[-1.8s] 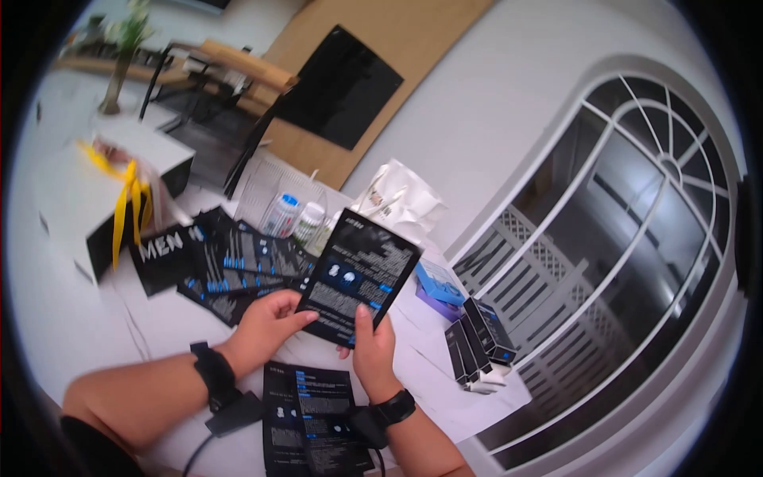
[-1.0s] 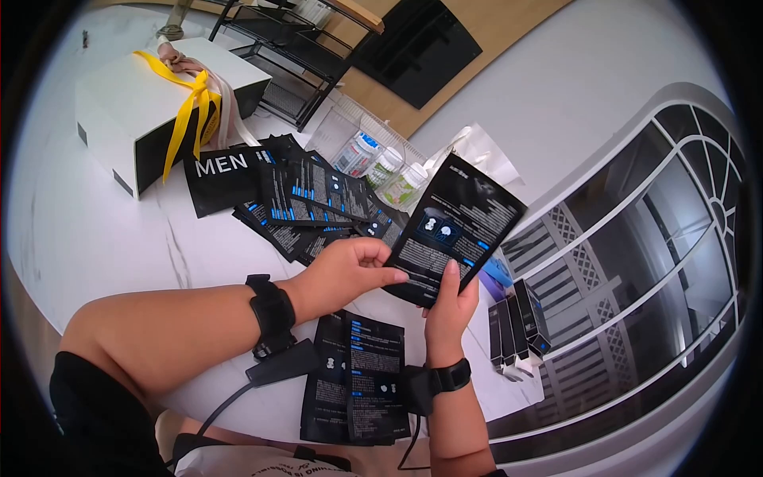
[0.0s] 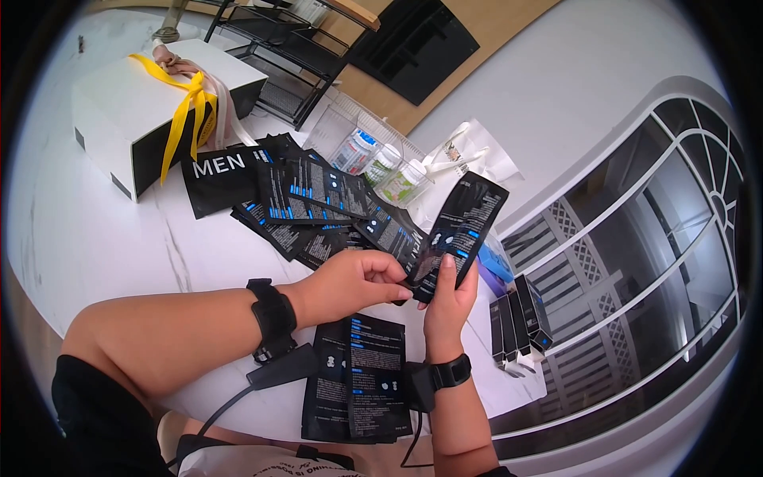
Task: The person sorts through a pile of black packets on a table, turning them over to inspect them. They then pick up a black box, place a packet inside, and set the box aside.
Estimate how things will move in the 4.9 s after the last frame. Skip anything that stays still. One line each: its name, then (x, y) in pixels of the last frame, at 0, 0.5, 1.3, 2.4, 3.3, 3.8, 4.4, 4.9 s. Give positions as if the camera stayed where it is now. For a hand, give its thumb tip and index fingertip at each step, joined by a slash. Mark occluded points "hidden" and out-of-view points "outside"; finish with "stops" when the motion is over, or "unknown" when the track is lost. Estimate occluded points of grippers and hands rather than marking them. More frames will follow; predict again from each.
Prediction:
black MEN face mask packet: (454, 238) (467, 231) (404, 271) (390, 273) (405, 265) (410, 268) (414, 248) (409, 248)
left hand: (406, 294)/(399, 288) (374, 223)/(382, 240) (395, 256)/(394, 255) (390, 249)/(391, 253) (396, 260)/(400, 255) (389, 258)/(394, 250) (392, 256)/(397, 250) (387, 257)/(391, 250)
right hand: (452, 258)/(448, 248) (453, 266)/(462, 249) (447, 257)/(440, 244) (439, 256)/(428, 245) (432, 264)/(425, 251) (436, 269)/(430, 256) (418, 265)/(415, 257) (420, 274)/(418, 260)

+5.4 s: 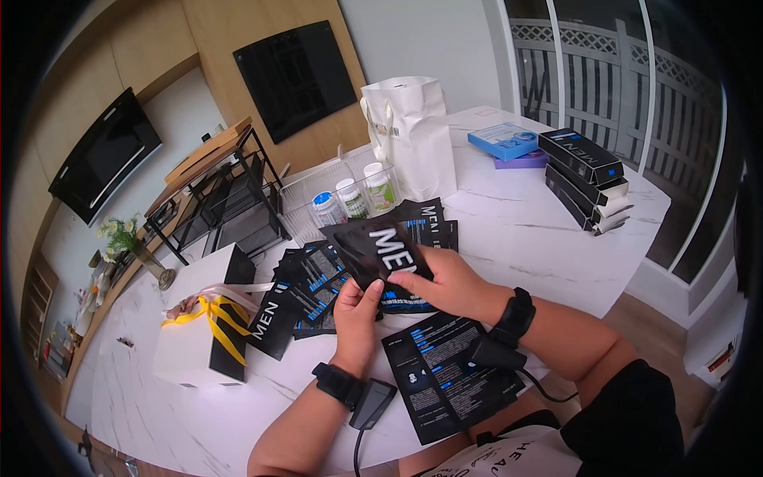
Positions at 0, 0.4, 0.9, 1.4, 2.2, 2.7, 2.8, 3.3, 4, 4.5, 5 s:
black MEN face mask packet: (384, 262) (381, 238) (383, 237) (392, 227) (415, 232) (437, 309) (439, 327) (447, 350) (444, 369) stops
black MEN face mask packet: hidden hidden hidden hidden hidden (400, 242) (400, 242) (400, 242) (406, 247) (427, 213) (380, 272)
left hand: (378, 282)/(380, 271) (381, 282)/(382, 276) (382, 281)/(383, 277) (386, 284)/(386, 287) (399, 290)/(398, 291) (345, 272)/(377, 264) (370, 277)/(388, 268) (424, 319)/(426, 302) (429, 329)/(438, 316) (430, 330)/(439, 313) (389, 285)/(396, 280)
right hand: (397, 277)/(393, 257) (401, 265)/(399, 250) (399, 270)/(401, 263) (406, 259)/(408, 252) (430, 217)/(422, 210) (422, 273)/(409, 254) (419, 288)/(411, 279) (419, 266)/(412, 244) (421, 262)/(414, 250) (452, 194)/(452, 191) (415, 258)/(409, 255)

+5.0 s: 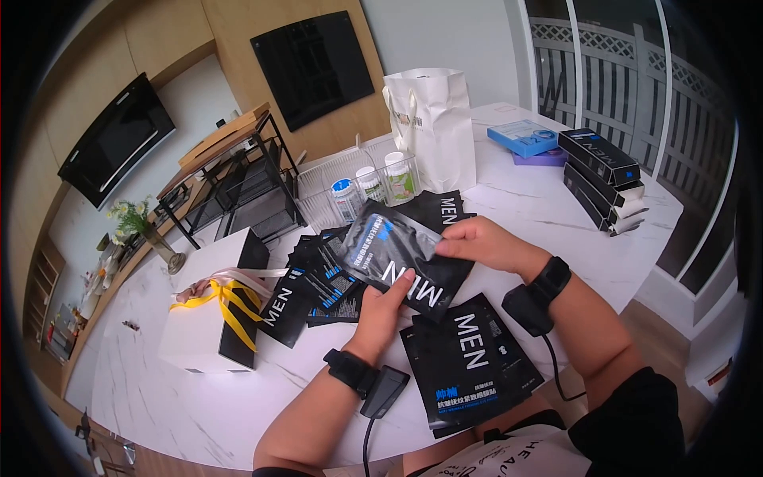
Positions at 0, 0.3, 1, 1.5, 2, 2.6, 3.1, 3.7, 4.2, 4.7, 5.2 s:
black MEN face mask packet: (403, 260) (431, 277) (446, 306) (444, 301) (426, 290) (415, 294) (419, 288) (407, 277) (411, 271) (411, 271) (426, 264)
left hand: (411, 274)/(417, 269) (425, 284)/(429, 277) (410, 272)/(414, 274) (408, 274)/(416, 268) (406, 271)/(412, 272) (406, 275)/(416, 270) (408, 275)/(416, 269) (406, 274)/(412, 274) (410, 273)/(415, 272) stops
right hand: (439, 247)/(431, 244) (434, 240)/(422, 226) (426, 258)/(434, 251) (425, 248)/(429, 254) (428, 245)/(420, 240) (420, 248)/(413, 236) (426, 241)/(418, 231) (419, 252)/(413, 234) (422, 244)/(419, 234) (427, 241)/(422, 237) (431, 242)/(427, 246)

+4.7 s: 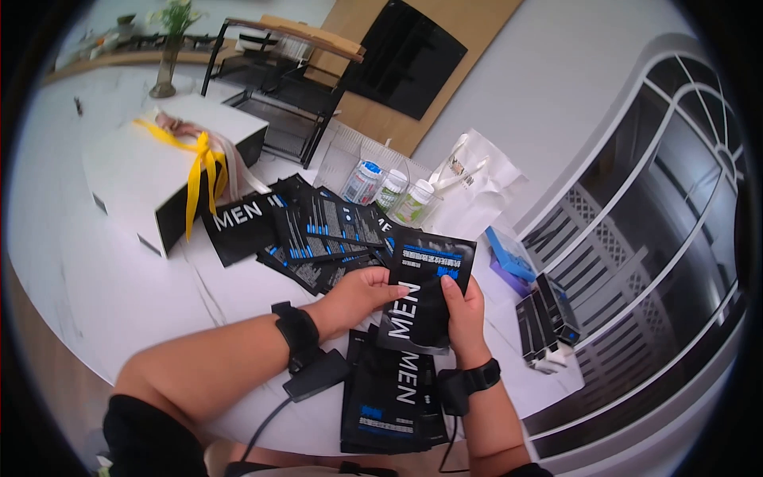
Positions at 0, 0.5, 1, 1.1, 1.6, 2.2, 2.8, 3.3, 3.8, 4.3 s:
black MEN face mask packet: (424, 290) (427, 293) (427, 291) (424, 290) (426, 276) (418, 273) (441, 260) (426, 254) (416, 306) (416, 312)
left hand: (407, 289)/(408, 291) (406, 290)/(409, 293) (402, 290)/(410, 289) (405, 288)/(412, 286) (400, 288)/(408, 285) (402, 288)/(409, 284) (403, 298)/(407, 293) (399, 301)/(404, 295) (390, 264)/(400, 280) (402, 285)/(410, 282)
right hand: (447, 276)/(440, 269) (447, 278)/(435, 278) (444, 279)/(440, 283) (444, 277)/(439, 286) (431, 289)/(431, 274) (435, 291)/(431, 280) (451, 279)/(444, 272) (440, 292)/(433, 281) (454, 290)/(458, 282) (451, 272)/(448, 265)

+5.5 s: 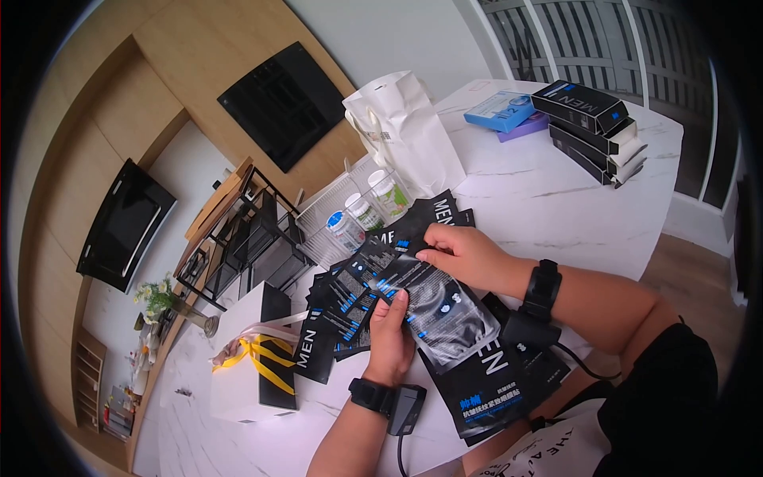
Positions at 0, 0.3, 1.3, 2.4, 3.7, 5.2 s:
black MEN face mask packet: (435, 309) (433, 318) (427, 287) (407, 263) (401, 251) (404, 232)
right hand: (421, 261)/(434, 256) (416, 278)/(425, 271) (420, 278)/(421, 259) (420, 272)/(420, 255) (418, 267)/(417, 244) (419, 259)/(418, 243)

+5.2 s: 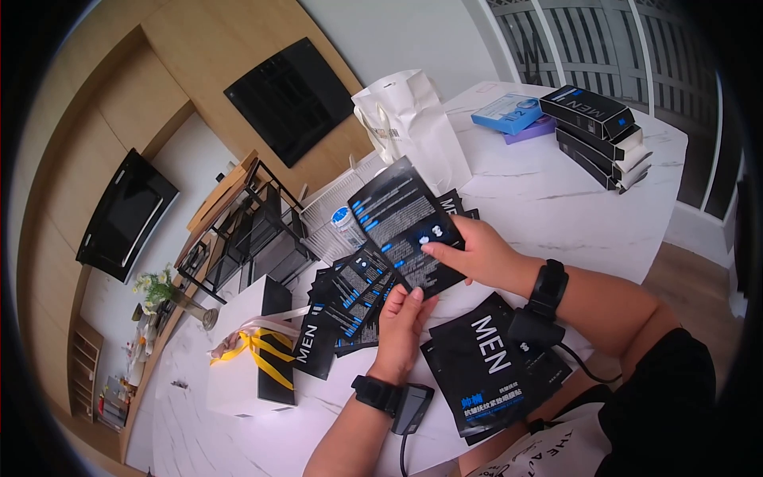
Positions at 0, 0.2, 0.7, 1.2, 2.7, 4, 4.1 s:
black MEN face mask packet: (411, 229) (408, 250) (424, 263) (478, 336) (499, 360) stops
black MEN face mask packet: hidden hidden hidden (429, 246) (425, 191) (421, 285) (444, 293)
left hand: (415, 290)/(419, 284) (407, 288)/(415, 276) (367, 288)/(409, 272) (438, 301)/(438, 291) (468, 325)/(471, 303) (395, 288)/(404, 277) (402, 289)/(410, 277)
right hand: (426, 256)/(425, 240) (424, 263)/(427, 252) (435, 236)/(422, 230) (442, 237)/(446, 236) (461, 192)/(457, 185) (447, 200)/(419, 250) (436, 231)/(422, 256)

